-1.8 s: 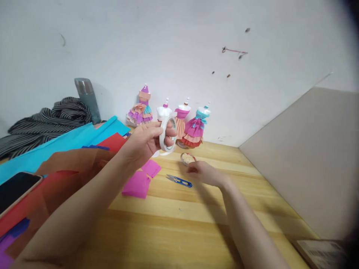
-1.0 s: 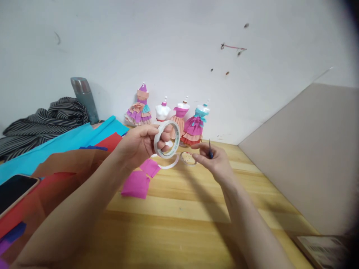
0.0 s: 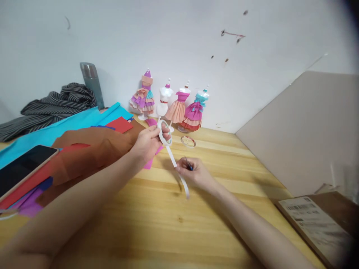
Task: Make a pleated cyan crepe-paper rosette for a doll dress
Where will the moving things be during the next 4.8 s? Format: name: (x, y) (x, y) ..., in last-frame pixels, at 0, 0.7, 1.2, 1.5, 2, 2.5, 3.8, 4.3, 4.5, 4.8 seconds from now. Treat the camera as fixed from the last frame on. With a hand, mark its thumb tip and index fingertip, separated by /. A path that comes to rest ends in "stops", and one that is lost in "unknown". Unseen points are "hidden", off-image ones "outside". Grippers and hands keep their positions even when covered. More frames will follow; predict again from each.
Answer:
white tape roll: (164, 132) (170, 162) (174, 163) (174, 162) (171, 159) (171, 159) (178, 165) (179, 169) (180, 166) (169, 167)
blue thread snips: (188, 165) (188, 179) (186, 178) (184, 177) (187, 172) (187, 175) (191, 184) stops
left hand: (162, 128)/(165, 127) (171, 158)/(174, 157) (174, 160)/(177, 158) (175, 160)/(178, 159) (173, 157)/(175, 155) (172, 158)/(176, 157) (177, 163)/(180, 160) (177, 174)/(183, 172) (178, 175)/(181, 177) (169, 184)/(172, 182)
right hand: (174, 167)/(180, 172) (188, 186)/(184, 185) (182, 184)/(180, 185) (181, 184)/(181, 186) (185, 177)/(182, 177) (185, 181)/(182, 181) unknown

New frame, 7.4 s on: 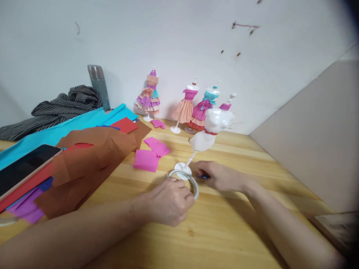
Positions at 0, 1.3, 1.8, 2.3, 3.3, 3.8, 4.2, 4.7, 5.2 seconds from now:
white tape roll: (183, 185) (176, 172) (177, 173) (177, 174) (178, 174) (178, 174) (177, 176) (177, 180) (177, 180)
blue thread snips: (203, 176) (225, 148) (222, 150) (209, 154) (187, 152) (203, 170) (190, 156) (197, 159) (198, 163)
bare white mini mannequin with red waistband: (210, 132) (251, 122) stops
mini mannequin in peach skirt and magenta top: (186, 105) (186, 105) (186, 105) (186, 105) (199, 123) (197, 122) (197, 122) (203, 126) (201, 130)
left hand: (186, 208)/(183, 203) (176, 186)/(180, 190) (175, 188)/(179, 193) (176, 188)/(178, 193) (180, 189)/(182, 193) (180, 188)/(184, 192) (181, 186)/(180, 194) (178, 171)/(172, 183) (167, 151)/(165, 153)
right hand: (207, 180)/(206, 177) (221, 149)/(219, 152) (216, 152)/(218, 156) (202, 152)/(198, 154) (184, 151)/(177, 147) (196, 174)/(189, 176) (186, 155)/(179, 148) (191, 157)/(183, 155) (193, 165)/(184, 165)

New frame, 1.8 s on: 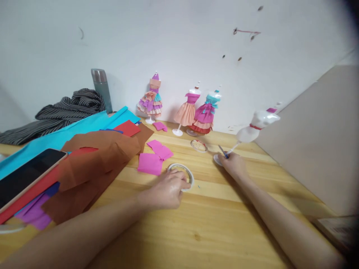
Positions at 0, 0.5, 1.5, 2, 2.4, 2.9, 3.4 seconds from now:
blue thread snips: (224, 153) (212, 158) (191, 155) (209, 175) (194, 160) (202, 163) (202, 167)
mini mannequin in peach skirt and magenta top: (188, 108) (188, 108) (202, 126) (200, 126) (200, 126) (206, 130) (204, 134)
left hand: (179, 192)/(184, 197) (181, 192)/(183, 198) (185, 193)/(187, 197) (185, 192)/(188, 196) (186, 191)/(184, 198) (183, 175)/(177, 187) (170, 155)/(168, 156)
right hand: (219, 155)/(220, 159) (205, 155)/(201, 157) (187, 154)/(180, 150) (200, 177)/(193, 180) (189, 158)/(181, 151) (194, 160)/(186, 158) (196, 168)/(187, 168)

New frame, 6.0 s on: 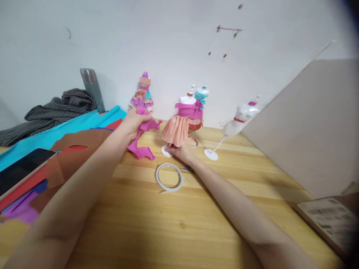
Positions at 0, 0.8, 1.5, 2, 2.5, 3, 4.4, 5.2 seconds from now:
magenta crepe paper strip: (141, 137) (143, 128) (155, 145) (161, 151) (172, 160) (172, 156) (170, 149) (164, 162)
left hand: (153, 116)/(149, 111) (151, 104)/(144, 101) (169, 139)/(167, 136) (165, 150)/(163, 144) (177, 135)/(169, 147) (156, 165)/(159, 162) (133, 147)/(134, 146) (139, 150)/(142, 150)
right hand: (167, 147)/(168, 143) (187, 164)/(194, 163) (173, 143)/(171, 141) (170, 152)/(172, 150) (187, 159)/(185, 157) (197, 156)/(199, 154) (198, 151)/(207, 153) (194, 159)/(193, 160)

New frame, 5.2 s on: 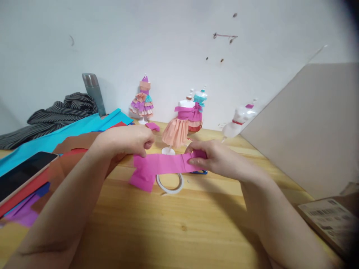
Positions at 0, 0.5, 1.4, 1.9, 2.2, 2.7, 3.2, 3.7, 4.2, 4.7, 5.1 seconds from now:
blue thread snips: (198, 173) (198, 173) (193, 171) (191, 171) (192, 170) (189, 170) (186, 171) stops
magenta crepe paper strip: (165, 164) (163, 156) (179, 178) (142, 174) (144, 172) (139, 158) stops
brown crepe paper sheet: (73, 153) (73, 153) (73, 153) (73, 153) (73, 153) (73, 153) (73, 153) (80, 160) (82, 154) stops
left hand: (140, 152)/(143, 152) (133, 146)/(129, 143) (208, 178)/(195, 173) (144, 167)/(146, 162) (146, 163)/(148, 161) (142, 122)/(141, 122) (108, 130)/(109, 127) (135, 142)/(134, 140) (120, 136)/(117, 132) (121, 128)/(118, 130) (130, 139)/(123, 134)
right hand: (194, 160)/(194, 162) (209, 162)/(212, 167) (201, 165)/(214, 171) (200, 170)/(204, 174) (199, 169)/(201, 174) (198, 169)/(199, 175) (193, 170)/(196, 177) (188, 172)/(191, 178) (188, 172)/(193, 178) (187, 172)/(191, 178) (185, 171)/(188, 177)

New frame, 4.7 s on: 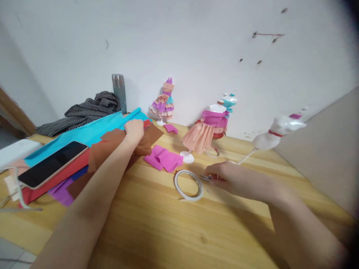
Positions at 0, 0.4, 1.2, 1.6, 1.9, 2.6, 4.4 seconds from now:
blue thread snips: (206, 178) (207, 177) (207, 177) (205, 177) (205, 177) (206, 177) (223, 181)
magenta crepe paper strip: (164, 159) (164, 159) (164, 159) (164, 159) (164, 159) (166, 157) (222, 155)
left hand: (142, 127)/(139, 128) (149, 137)/(142, 132) (143, 126)/(139, 125) (144, 131)/(138, 129) (139, 133)/(136, 127) (166, 155)/(168, 155) (169, 160)/(179, 156)
right hand: (211, 180)/(214, 187) (207, 179)/(211, 186) (208, 177)/(210, 184) (210, 177)/(211, 185) (210, 177)/(212, 185) (212, 177)/(220, 185) (233, 144)/(233, 148)

